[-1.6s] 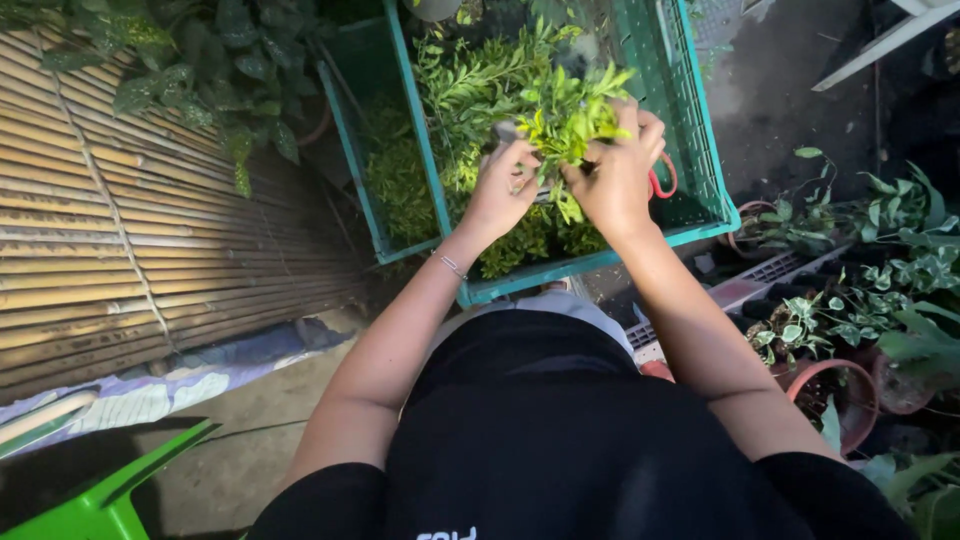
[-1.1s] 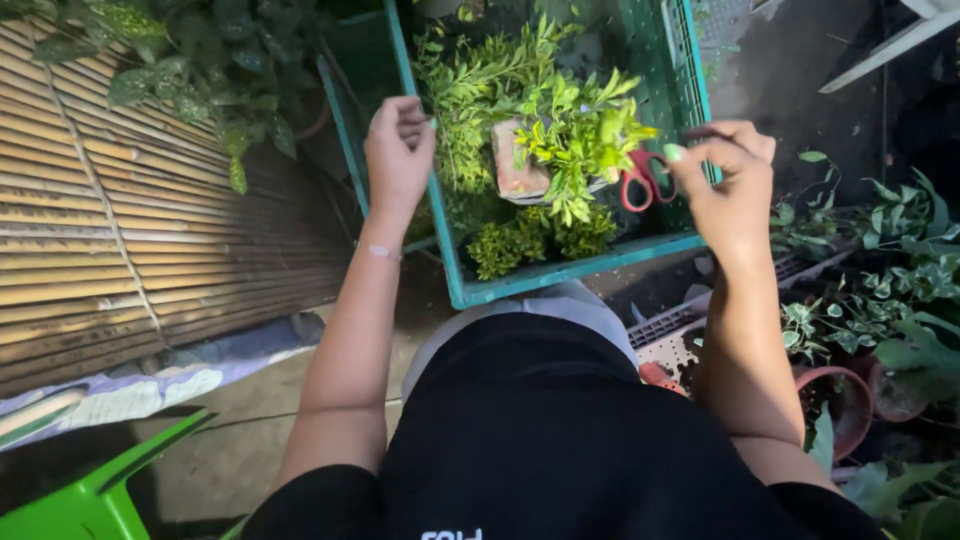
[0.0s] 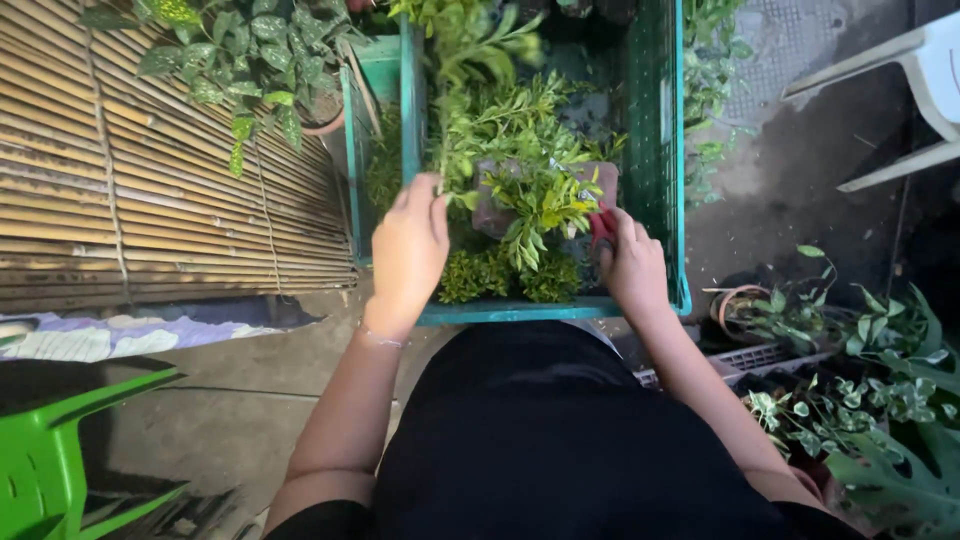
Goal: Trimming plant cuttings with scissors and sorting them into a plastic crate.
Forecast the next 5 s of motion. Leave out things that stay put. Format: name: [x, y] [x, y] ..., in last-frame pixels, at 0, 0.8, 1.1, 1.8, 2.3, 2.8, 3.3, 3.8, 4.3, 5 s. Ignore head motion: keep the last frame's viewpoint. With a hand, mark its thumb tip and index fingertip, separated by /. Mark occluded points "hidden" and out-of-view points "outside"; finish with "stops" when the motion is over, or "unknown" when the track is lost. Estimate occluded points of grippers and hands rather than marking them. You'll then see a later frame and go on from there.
red-handled scissors: [598, 222] [620, 217] [623, 259] [683, 331] [688, 271] [585, 217] [566, 227] [539, 241] stops
long leafy branch: [473, 83] [622, 160] [618, 197] [615, 312] [552, 234] [486, 170] [460, 178] [319, 176] [130, 158] [159, 203]
left hand: [441, 196]/[435, 182] [457, 238]/[491, 203] [459, 264]/[488, 241] [527, 357]/[563, 324] [501, 279]/[509, 249] [496, 231]/[527, 199] [501, 244]/[523, 187] [359, 200]/[370, 191] [199, 177]/[192, 162] [228, 234]/[189, 195]
right hand: [604, 249]/[612, 209] [640, 277]/[630, 225] [644, 285]/[620, 255] [667, 312]/[655, 284] [694, 299]/[652, 279] [596, 247]/[596, 214] [513, 268]/[517, 239] [402, 225]/[403, 218] [331, 281]/[342, 273] [389, 259]/[383, 246]

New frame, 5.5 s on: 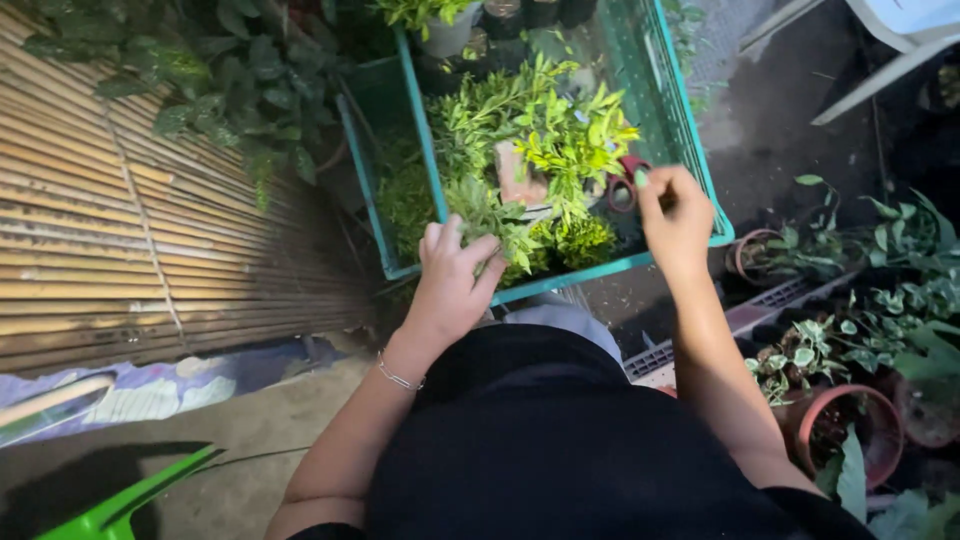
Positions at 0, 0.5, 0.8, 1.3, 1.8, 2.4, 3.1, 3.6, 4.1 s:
small wooden-handled knife: hidden hidden [656, 124] [450, 218] [415, 200] [427, 184] [437, 136] [423, 213] [413, 147]
long leafy branch: [483, 218] [467, 212] [444, 220] [396, 214] [363, 208] [387, 218] [410, 244] [418, 261] [418, 257]
left hand: [502, 264]/[497, 249] [494, 259]/[487, 244] [465, 254]/[453, 242] [429, 242]/[425, 236] [397, 236]/[389, 228] [399, 239]/[417, 260] [418, 249]/[437, 276] [407, 237]/[422, 244] [397, 232]/[414, 236]
right hand: [636, 178]/[639, 187] [599, 180]/[619, 159] [651, 137]/[661, 132] [458, 219]/[445, 226] [418, 195]/[416, 207] [445, 181]/[440, 192] [450, 130]/[446, 147] [438, 211]/[426, 219] [429, 144]/[422, 160]

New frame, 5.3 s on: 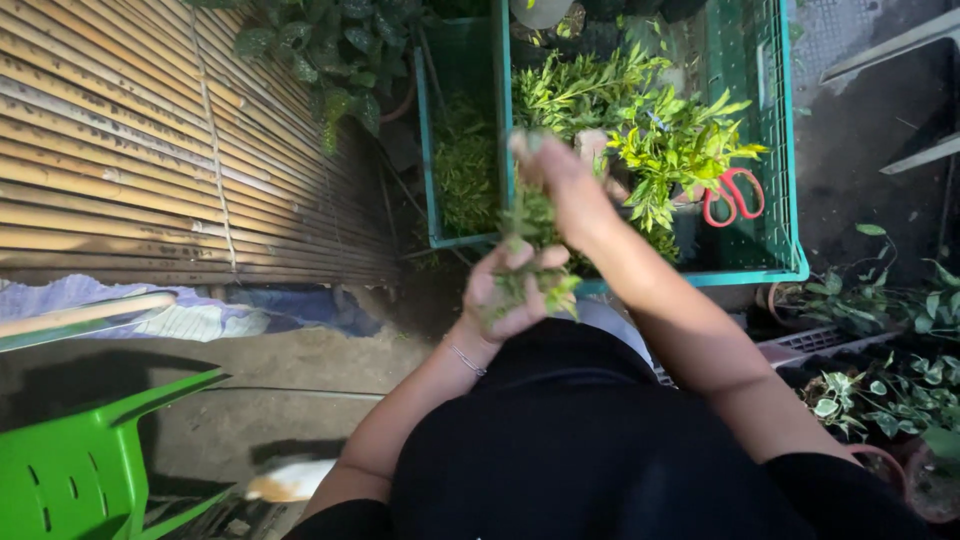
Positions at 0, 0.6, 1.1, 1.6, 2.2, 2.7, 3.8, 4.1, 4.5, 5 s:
small wooden-handled knife: [523, 148] [536, 238] [642, 238] [735, 237] [677, 219] [761, 197] [848, 145] [756, 127] [594, 128] [515, 143]
long leafy branch: [530, 255] [539, 228] [797, 221] [734, 197] [667, 164] [684, 137] hidden hidden hidden hidden
small green leafy sprig: hidden hidden hidden hidden hidden hidden [605, 173] [653, 173] [534, 173] [470, 175]
left hand: [513, 240]/[540, 228] [502, 218]/[519, 208] [590, 268]/[588, 237] [567, 235]/[560, 217] [637, 220]/[613, 163] [640, 189]/[635, 129] [593, 165]/[594, 140] [619, 158]/[623, 137] [556, 175]/[530, 135] [453, 155]/[444, 154]
right hand: [536, 147]/[521, 148] [563, 266]/[541, 242] [770, 231]/[800, 230] [723, 214]/[730, 204] [681, 207]/[688, 198] [749, 188]/[748, 158] [787, 142]/[807, 133] [701, 134]/[707, 94] [547, 142]/[550, 140] [486, 161]/[479, 156]

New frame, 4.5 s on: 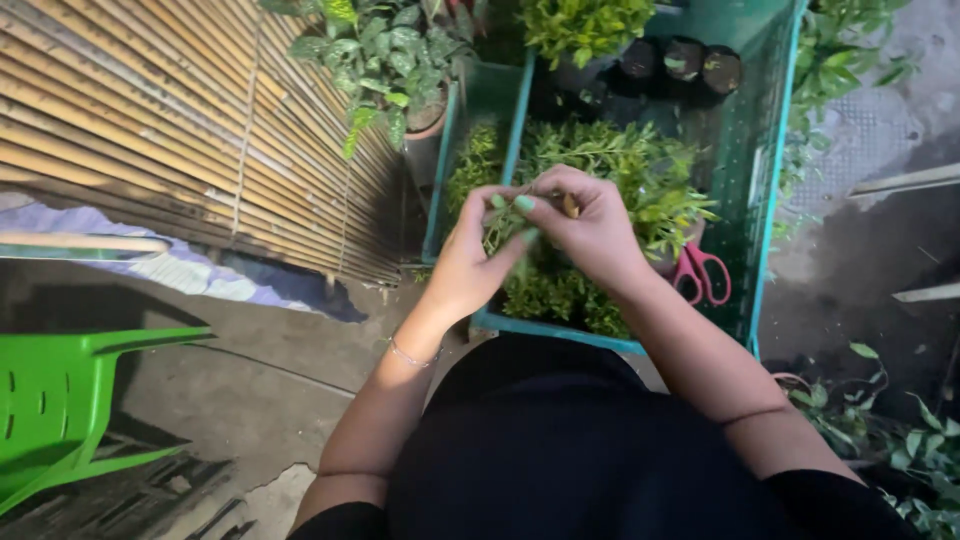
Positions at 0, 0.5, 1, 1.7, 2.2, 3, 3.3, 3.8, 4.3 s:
small wooden-handled knife: [570, 204] [503, 199] [520, 170] [523, 204] [532, 186] [523, 214] [548, 192] [517, 222] [521, 229]
small green leafy sprig: [507, 233] [456, 219] [445, 225] [459, 233] [461, 226] [463, 236] [459, 242] [463, 240] [472, 246]
left hand: [526, 239]/[509, 198] [442, 199]/[436, 195] [432, 210]/[431, 221] [460, 205]/[462, 221] [468, 211]/[465, 227] [466, 215]/[468, 240] [456, 219]/[441, 263] [455, 226]/[467, 226] [467, 233]/[464, 235]
right hand: [525, 207]/[528, 205] [473, 209]/[468, 203] [503, 162]/[506, 165] [481, 224]/[478, 208] [497, 180]/[491, 178] [490, 217]/[492, 209] [535, 178]/[529, 164] [473, 228]/[484, 216] [496, 222]/[496, 210]

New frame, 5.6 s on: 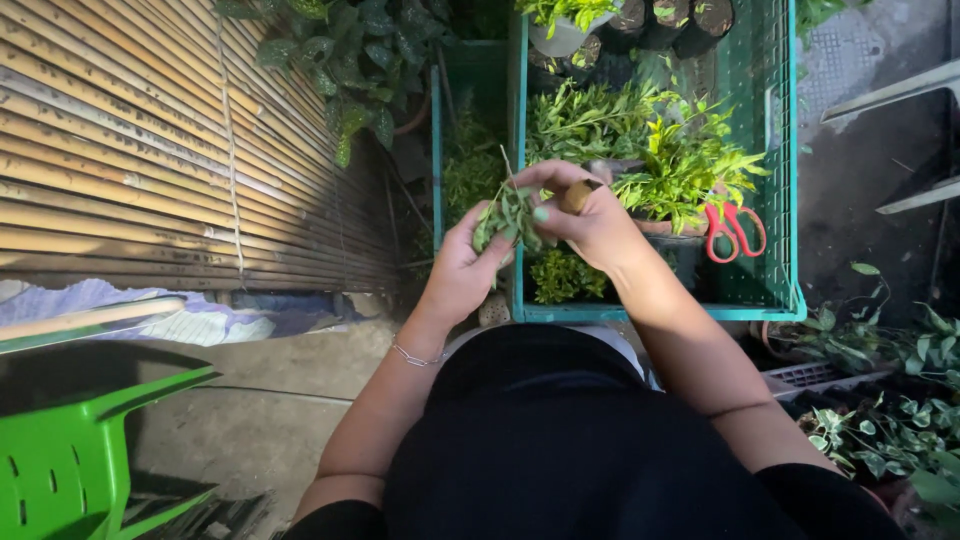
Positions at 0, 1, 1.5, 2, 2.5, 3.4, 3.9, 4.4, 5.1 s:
small wooden-handled knife: [581, 193] [578, 168] [580, 185] [623, 178] [590, 198] [546, 223] [544, 206] [541, 213] [551, 191]
small green leafy sprig: [510, 213] [505, 219] [523, 238] [500, 219] [524, 224] [523, 220] [509, 216] [519, 228] [496, 249]
left hand: [511, 235]/[516, 217] [502, 243]/[497, 216] [513, 219]/[513, 204] [499, 216]/[495, 223] [520, 223]/[521, 222] [513, 230]/[509, 225] [503, 212]/[509, 219] [511, 213]/[528, 227] [493, 206]/[510, 225]
right hand: [534, 206]/[523, 184] [528, 181]/[520, 177] [533, 185]/[528, 187] [618, 163]/[597, 146] [535, 199]/[536, 193] [553, 208]/[537, 234] [552, 192]/[539, 214] [548, 204]/[526, 212] [563, 173]/[552, 196]

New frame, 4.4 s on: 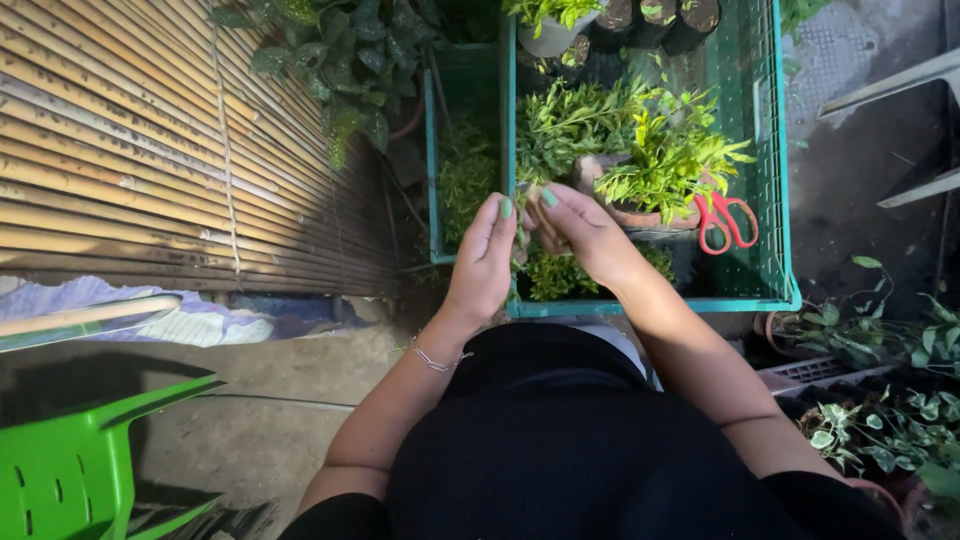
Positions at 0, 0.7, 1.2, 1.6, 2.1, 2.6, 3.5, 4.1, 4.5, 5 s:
small wooden-handled knife: [538, 210] [548, 188] [529, 192] [558, 136] [524, 198] [571, 181] [593, 201] [581, 247] [667, 245] [718, 193]
small green leafy sprig: [518, 225] [495, 247] [492, 259] [490, 269] [469, 266] [480, 287] [520, 284] [556, 252] [562, 252] [652, 231]
left hand: [510, 211]/[527, 224] [492, 204]/[509, 222] [502, 205]/[497, 227] [507, 216]/[493, 236] [495, 214]/[474, 230] [514, 232]/[492, 249] [535, 228]/[533, 261] [548, 241]/[558, 254] [561, 231]/[573, 240] [671, 242]/[665, 236]
right hand: [545, 201]/[524, 210] [559, 170]/[549, 194] [539, 195]/[532, 209] [567, 145]/[553, 177] [540, 196]/[544, 222] [586, 166]/[587, 204] [613, 173]/[589, 179] [589, 235]/[578, 251] [672, 237]/[672, 237] [710, 190]/[719, 190]

